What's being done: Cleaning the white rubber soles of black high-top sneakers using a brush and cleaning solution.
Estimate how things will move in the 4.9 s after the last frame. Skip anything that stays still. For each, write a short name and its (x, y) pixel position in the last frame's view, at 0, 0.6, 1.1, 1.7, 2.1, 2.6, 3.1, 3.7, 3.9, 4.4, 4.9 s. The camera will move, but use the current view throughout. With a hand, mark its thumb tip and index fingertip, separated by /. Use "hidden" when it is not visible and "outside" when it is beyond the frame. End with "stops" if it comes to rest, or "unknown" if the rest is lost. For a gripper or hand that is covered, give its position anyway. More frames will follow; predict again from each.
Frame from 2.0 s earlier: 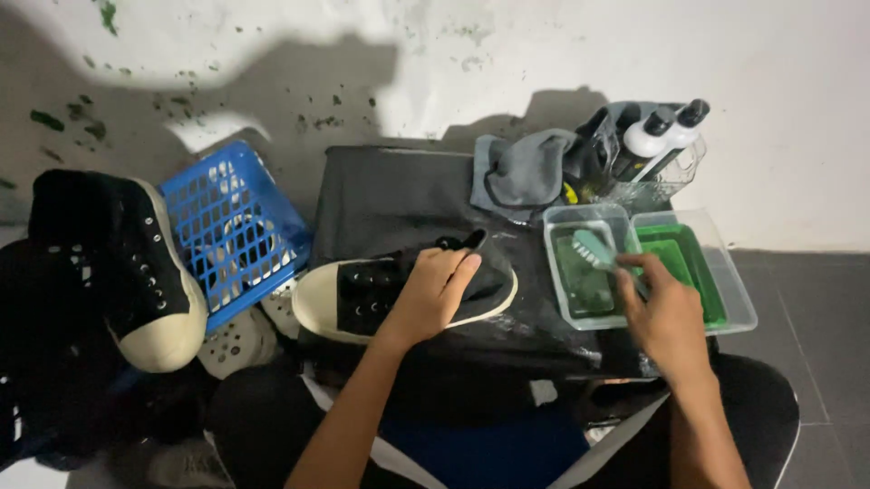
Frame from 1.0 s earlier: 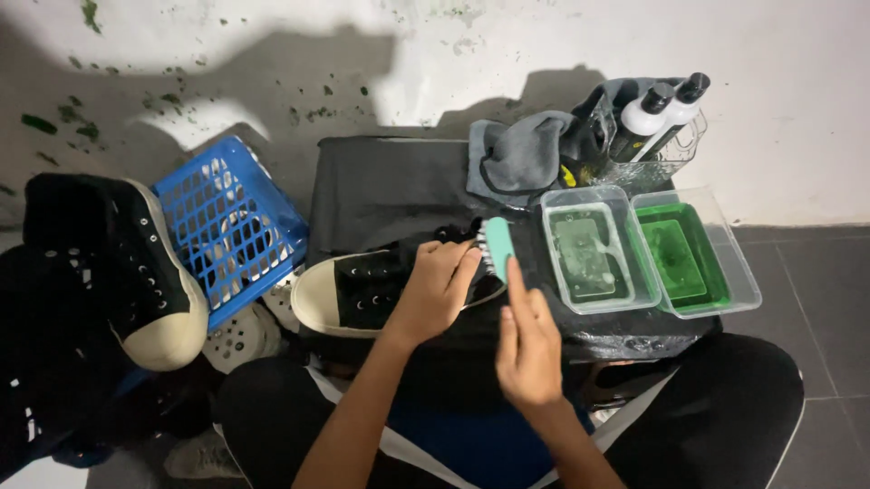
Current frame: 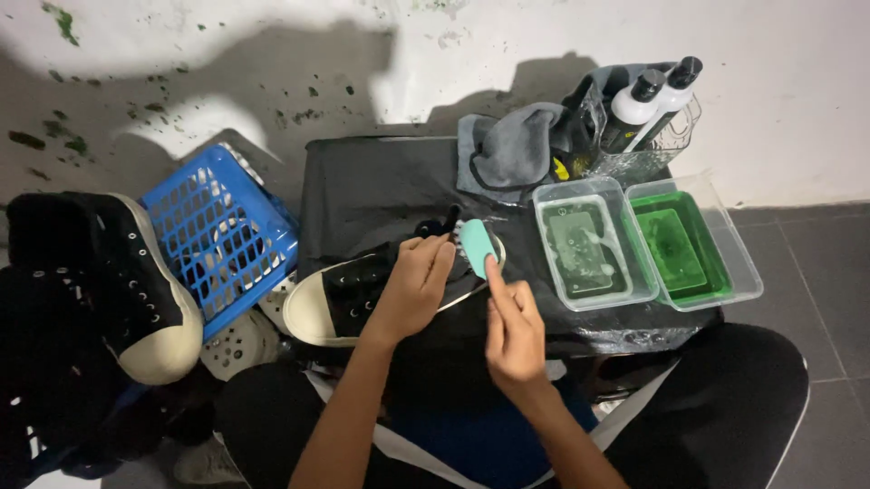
mint green scrub brush: (483, 262) (498, 258) (519, 259) (508, 263) (586, 251) (597, 230) (517, 258) (525, 255) (512, 259) (514, 263) (525, 255)
left hand: (451, 244)/(456, 271) (449, 244)/(458, 252) (451, 238)/(426, 271) (446, 231)/(424, 269) (450, 231)/(422, 266) (486, 238)/(466, 225) (461, 214)/(444, 248) (453, 215)/(432, 252) (454, 216)/(436, 254) (451, 216)/(463, 210) (450, 218)/(464, 214)
right hand: (494, 300)/(490, 262) (508, 298)/(505, 257) (524, 298)/(530, 256) (519, 299)/(515, 262) (602, 287)/(596, 250) (611, 267)/(593, 224) (521, 306)/(522, 251) (535, 294)/(537, 240) (523, 297)/(522, 263) (518, 309)/(522, 280) (536, 297)/(539, 277)

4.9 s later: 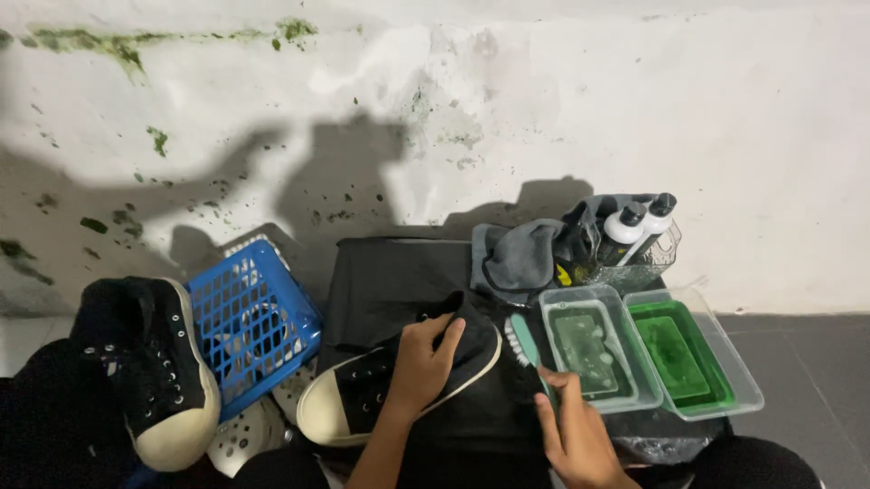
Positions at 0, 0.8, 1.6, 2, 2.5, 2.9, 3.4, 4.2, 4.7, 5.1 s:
mint green scrub brush: (530, 356) (527, 374) (588, 349) (521, 372) (518, 382) (522, 382) (511, 383) (516, 363) (526, 366) (528, 366)
left hand: (462, 320)/(474, 316) (462, 320)/(469, 332) (466, 326)/(465, 311) (468, 325)/(460, 352) (463, 325)/(464, 311) (462, 322)/(463, 308) (462, 321)/(462, 309) (461, 322)/(471, 315) (469, 336)/(469, 354) (482, 336)/(481, 350)
right hand: (541, 399)/(543, 378) (534, 416)/(536, 399) (589, 385)/(589, 357) (530, 420)/(533, 407) (531, 434)/(535, 409) (529, 431)/(532, 408) (516, 432)/(523, 410) (520, 405)/(528, 394) (541, 402)/(544, 394) (545, 403)/(543, 393)

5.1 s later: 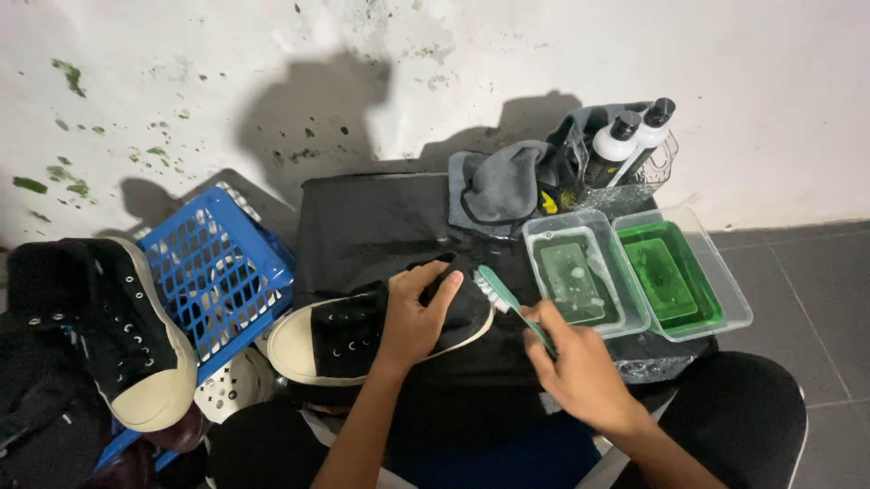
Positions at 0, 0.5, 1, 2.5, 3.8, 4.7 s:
black high-top sneaker with white sole: (382, 327) (383, 328) (385, 316) (431, 281) (423, 257) (425, 259)
mint green scrub brush: (510, 300) (515, 306) (516, 292) (464, 338) (471, 259) (491, 247)
left hand: (459, 273)/(460, 287) (455, 274)/(451, 293) (439, 268)/(440, 257) (369, 324)/(371, 302) (399, 309)/(412, 289) (422, 312)/(429, 314)
right hand: (529, 336)/(526, 326) (540, 343)/(530, 326) (538, 335)/(536, 323) (491, 368)/(477, 342) (467, 310)/(474, 256) (475, 312)/(486, 250)

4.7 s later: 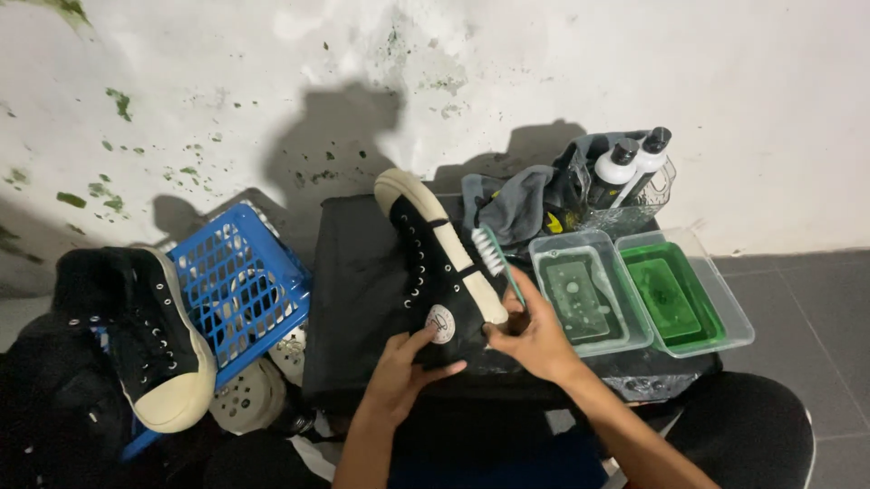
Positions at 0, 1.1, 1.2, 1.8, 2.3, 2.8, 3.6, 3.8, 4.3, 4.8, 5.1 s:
black high-top sneaker with white sole: (439, 274) (441, 260) (442, 259) (432, 260) (429, 258) (427, 256) (434, 253) stops
mint green scrub brush: (502, 265) (600, 291) (582, 291) (491, 318) (490, 310) (490, 310) (473, 348) (487, 315) (488, 323) (503, 309) (489, 340)
left hand: (436, 325)/(441, 328) (436, 317)/(449, 314) (437, 314)/(454, 310) (422, 307)/(446, 305) (413, 303)/(434, 297) (409, 305)/(413, 308) (414, 305)/(421, 304) (429, 306)/(451, 301) (431, 302)/(453, 310) (430, 301)/(452, 290) (424, 302)/(443, 300)
right hand: (486, 326)/(497, 268) (616, 307)/(608, 281) (600, 316)/(590, 282) (517, 361)/(505, 319) (503, 361)/(502, 307) (500, 362)/(501, 310) (494, 394)/(487, 347) (504, 361)/(500, 314) (504, 365)/(499, 324) (516, 351)/(515, 314) (503, 379)/(497, 347)

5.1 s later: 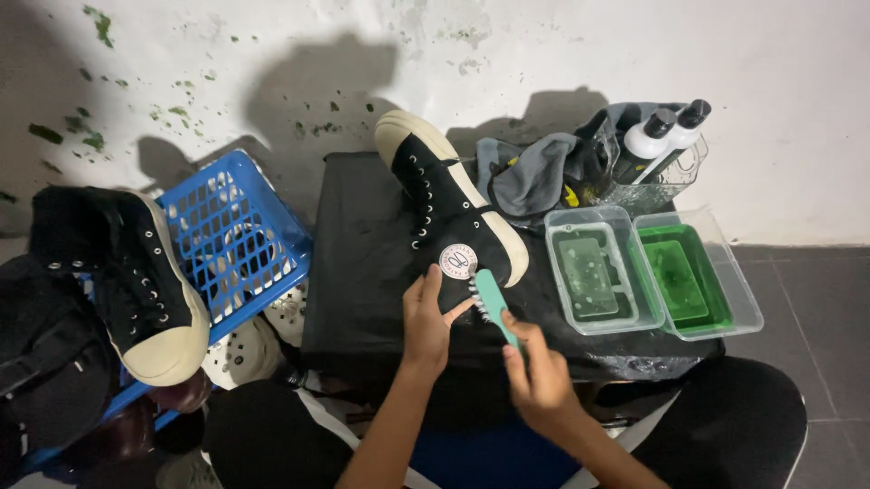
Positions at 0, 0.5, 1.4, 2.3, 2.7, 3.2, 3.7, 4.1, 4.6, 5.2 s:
mint green scrub brush: (498, 310) (511, 262) (513, 266) (496, 283) (494, 288) (494, 287) (495, 288) (498, 287) (494, 272) (496, 266)
left hand: (434, 267)/(452, 265) (440, 275)/(457, 293) (443, 274)/(466, 275) (445, 269)/(469, 283) (446, 269)/(470, 278) (448, 269)/(469, 266) (449, 269)/(468, 262) (451, 267)/(468, 259) (449, 272)/(456, 287) (449, 271)/(459, 278)
right hand: (509, 349)/(505, 317) (535, 293)/(524, 267) (532, 297)/(523, 270) (517, 314)/(510, 298) (515, 320)/(508, 294) (513, 317)/(507, 290) (506, 322)/(506, 289) (508, 323)/(506, 288) (511, 303)/(505, 275) (522, 297)/(507, 270)

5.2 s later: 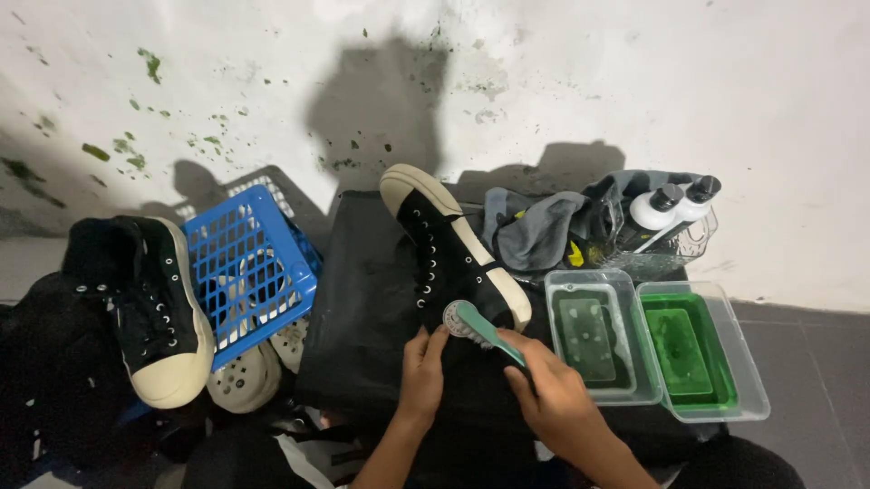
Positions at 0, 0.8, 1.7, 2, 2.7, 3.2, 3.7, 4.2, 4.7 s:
mint green scrub brush: (487, 333) (485, 337) (494, 353) (505, 345) (501, 348) (499, 348) (621, 310) (604, 318) (527, 339)
left hand: (444, 327)/(453, 335) (440, 319)/(434, 319) (444, 316)/(460, 310) (447, 316)/(464, 308) (446, 316)/(464, 307) (446, 316)/(461, 308) (447, 316)/(461, 299) (448, 316)/(462, 295) (452, 315)/(468, 324)
right hand: (509, 368)/(498, 337) (510, 373)/(495, 336) (513, 378)/(507, 363) (525, 369)/(519, 354) (521, 371)/(517, 356) (522, 371)/(515, 352) (631, 335)/(632, 321) (617, 345)/(616, 331) (544, 369)/(542, 355)

